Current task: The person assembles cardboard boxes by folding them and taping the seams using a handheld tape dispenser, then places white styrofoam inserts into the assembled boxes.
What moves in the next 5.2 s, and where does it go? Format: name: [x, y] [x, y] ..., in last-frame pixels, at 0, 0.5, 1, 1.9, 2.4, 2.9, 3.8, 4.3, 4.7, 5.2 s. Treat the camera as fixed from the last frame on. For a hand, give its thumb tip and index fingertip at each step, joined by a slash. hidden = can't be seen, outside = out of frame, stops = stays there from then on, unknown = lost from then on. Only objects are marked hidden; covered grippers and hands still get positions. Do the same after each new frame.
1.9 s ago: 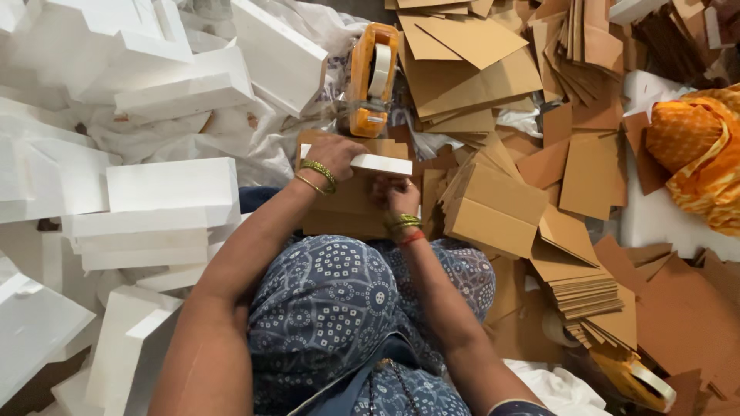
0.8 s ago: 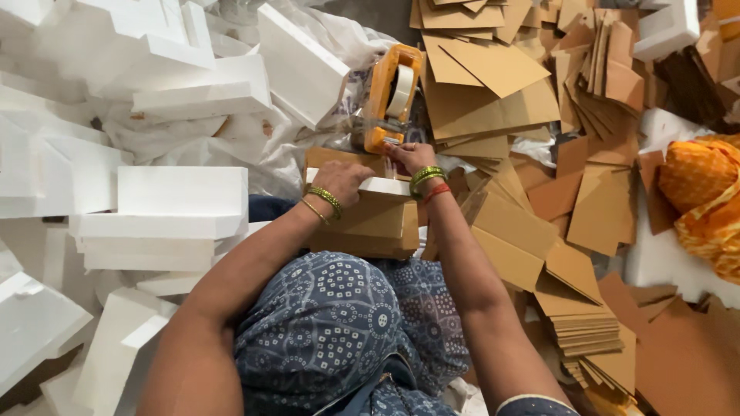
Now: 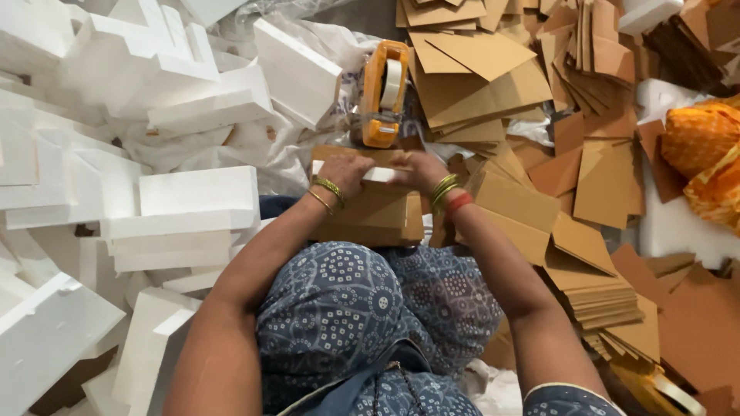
white foam slab with cardboard sides: [363, 185] [388, 189] [398, 182] [406, 182] [411, 187] [414, 188] [393, 164] [350, 183] [354, 177] [351, 175]
left hand: [362, 180]/[369, 169] [357, 171]/[361, 153] [378, 176]/[380, 155] [365, 168]/[374, 157] [379, 182]/[376, 166] [379, 185]/[376, 166] [374, 163]/[357, 139] [365, 179]/[378, 162] [370, 182]/[380, 158] [364, 172]/[374, 158]
right hand: [392, 183]/[395, 162] [410, 140]/[404, 134] [398, 125]/[394, 125] [402, 161]/[402, 166] [385, 134]/[382, 137] [383, 149]/[401, 149] [414, 168]/[431, 147] [425, 192]/[427, 182] [384, 118]/[389, 125] [394, 185]/[390, 188]

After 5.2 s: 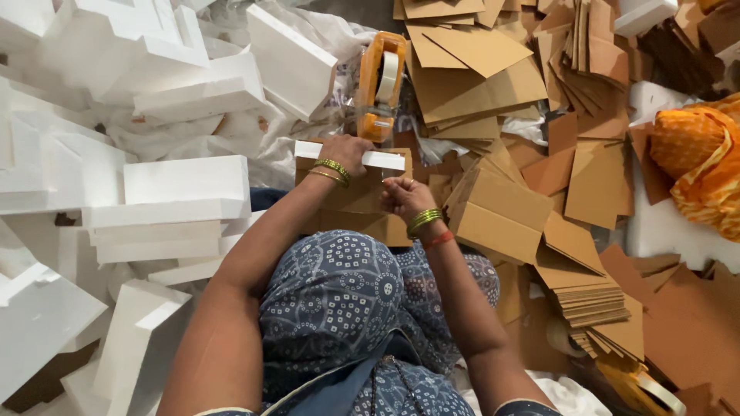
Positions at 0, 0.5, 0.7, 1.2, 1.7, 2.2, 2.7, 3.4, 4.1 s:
white foam slab with cardboard sides: [348, 170] [348, 173] [347, 173] [346, 172] [347, 176] [351, 176] [375, 178] [407, 171] [407, 175]
left hand: [360, 167]/[371, 153] [357, 167]/[372, 155] [355, 165]/[371, 154] [357, 167]/[370, 156] [359, 164]/[371, 159] [361, 169]/[365, 158] [346, 166]/[349, 144] [380, 159]/[381, 141] [376, 163]/[375, 147]
right hand: [390, 180]/[386, 183] [387, 183]/[392, 182] [414, 143]/[417, 142] [381, 132]/[381, 142] [380, 158]/[382, 153] [383, 173]/[387, 151] [400, 157]/[405, 142] [391, 156]/[383, 158] [393, 176]/[396, 178]

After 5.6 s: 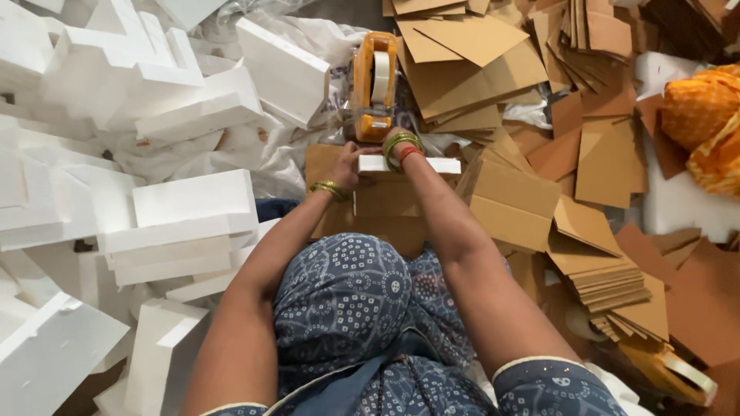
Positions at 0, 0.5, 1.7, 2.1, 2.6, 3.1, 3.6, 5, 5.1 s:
white foam slab with cardboard sides: [407, 178] [405, 176] [390, 182] [414, 262] hidden hidden hidden hidden hidden
white foam slab: [192, 196] [192, 196] [192, 196] [192, 196] [179, 216] [195, 188] [464, 221] [390, 191] [377, 190]
creased brown cardboard sheet: [358, 215] [358, 215] [358, 215] [358, 215] [358, 215] [358, 215] [358, 215] [369, 154] [367, 152]
left hand: [375, 179]/[371, 149] [373, 181]/[369, 161] [348, 178]/[349, 168] [293, 180]/[311, 165] [262, 189]/[252, 179] [201, 153]/[226, 134] [452, 195]/[469, 184] [336, 141]/[341, 133] [332, 139]/[340, 133]
right hand: [383, 149]/[388, 146] [388, 197]/[397, 147] [395, 197]/[399, 164] [435, 210]/[428, 189] [486, 7]/outside [467, 186]/[464, 166] [468, 231]/[451, 199] [429, 187]/[422, 169] [409, 184]/[398, 169]

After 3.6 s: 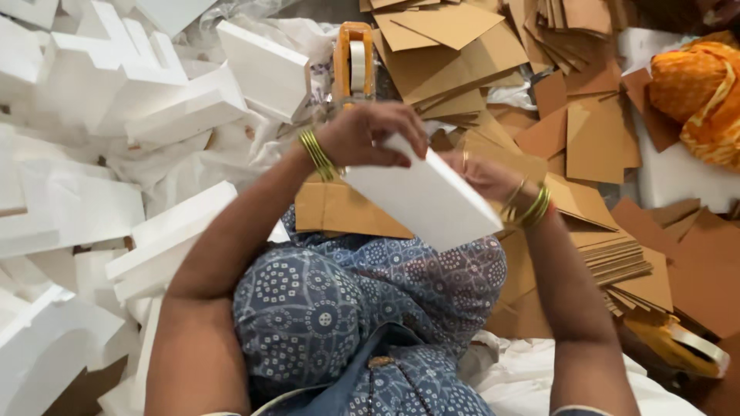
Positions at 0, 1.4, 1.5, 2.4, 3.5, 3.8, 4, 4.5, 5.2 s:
white foam slab: [422, 194] [364, 174] [352, 173] [352, 161] stops
creased brown cardboard sheet: [347, 208] [350, 140] [349, 138] [352, 128] hidden hidden hidden hidden hidden
left hand: [413, 169]/[428, 156] [316, 129]/[320, 121] [312, 127]/[320, 121] [331, 156]/[325, 142] [336, 153]/[339, 128] stops
right hand: [442, 208]/[426, 178] [407, 168]/[397, 150] [388, 167]/[375, 152] [399, 149]/[398, 96] [473, 210]/[476, 155] [451, 193]/[463, 140] [447, 199]/[452, 148] [452, 176]/[453, 143] [451, 205]/[463, 173]

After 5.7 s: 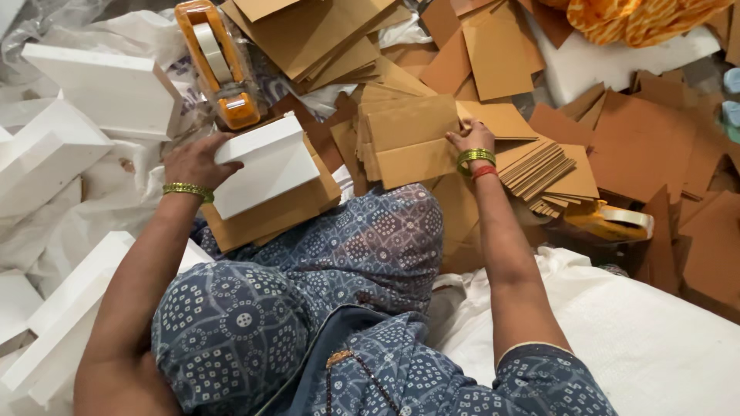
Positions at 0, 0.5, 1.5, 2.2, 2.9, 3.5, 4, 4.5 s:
white foam slab: [264, 165] [263, 165] [251, 160] [252, 154] [251, 158] [227, 164] [228, 166] [222, 161]
creased brown cardboard sheet: [416, 142] [410, 141] [292, 199] [255, 188] [252, 190] [227, 200] [221, 204] [218, 201]
left hand: [243, 167]/[233, 138] [242, 168]/[231, 139] [240, 170]/[232, 141] [229, 169]/[227, 152] [234, 174]/[221, 159] [233, 176]/[232, 148] stops
right hand: [449, 133]/[469, 117] [434, 142]/[455, 128] [339, 178]/[334, 160] [316, 144]/[313, 141] [299, 159]/[293, 123] [279, 144]/[276, 128] [241, 102]/[251, 105] [274, 171]/[276, 175]

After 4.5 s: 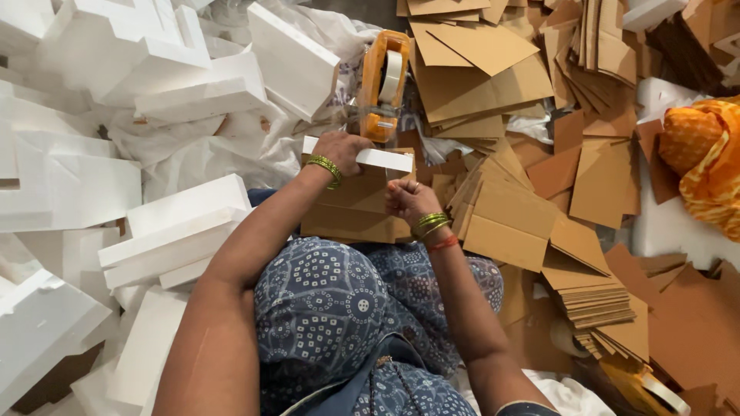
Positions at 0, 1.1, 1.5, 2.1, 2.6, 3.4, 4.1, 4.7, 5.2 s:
white foam slab: [357, 156] [357, 158] [359, 167] [358, 168] [361, 174] [402, 161] [422, 164] [421, 170] [420, 171]
creased brown cardboard sheet: [351, 187] [350, 189] [352, 198] [353, 198] [355, 204] [391, 192] [406, 196] [413, 198] [409, 202]
left hand: [360, 169]/[370, 153] [355, 167]/[371, 152] [359, 173]/[373, 160] [360, 176]/[374, 161] [357, 177]/[362, 166] [367, 168]/[366, 143] [392, 166]/[393, 148] [388, 177]/[390, 157] [385, 183]/[388, 166]
right hand: [394, 184]/[392, 188] [412, 147]/[415, 146] [384, 133]/[385, 141] [383, 139]/[386, 142] [392, 148]/[402, 143] [414, 121]/[422, 116] [393, 171]/[388, 179] [395, 182]/[396, 182] [391, 130]/[391, 139]

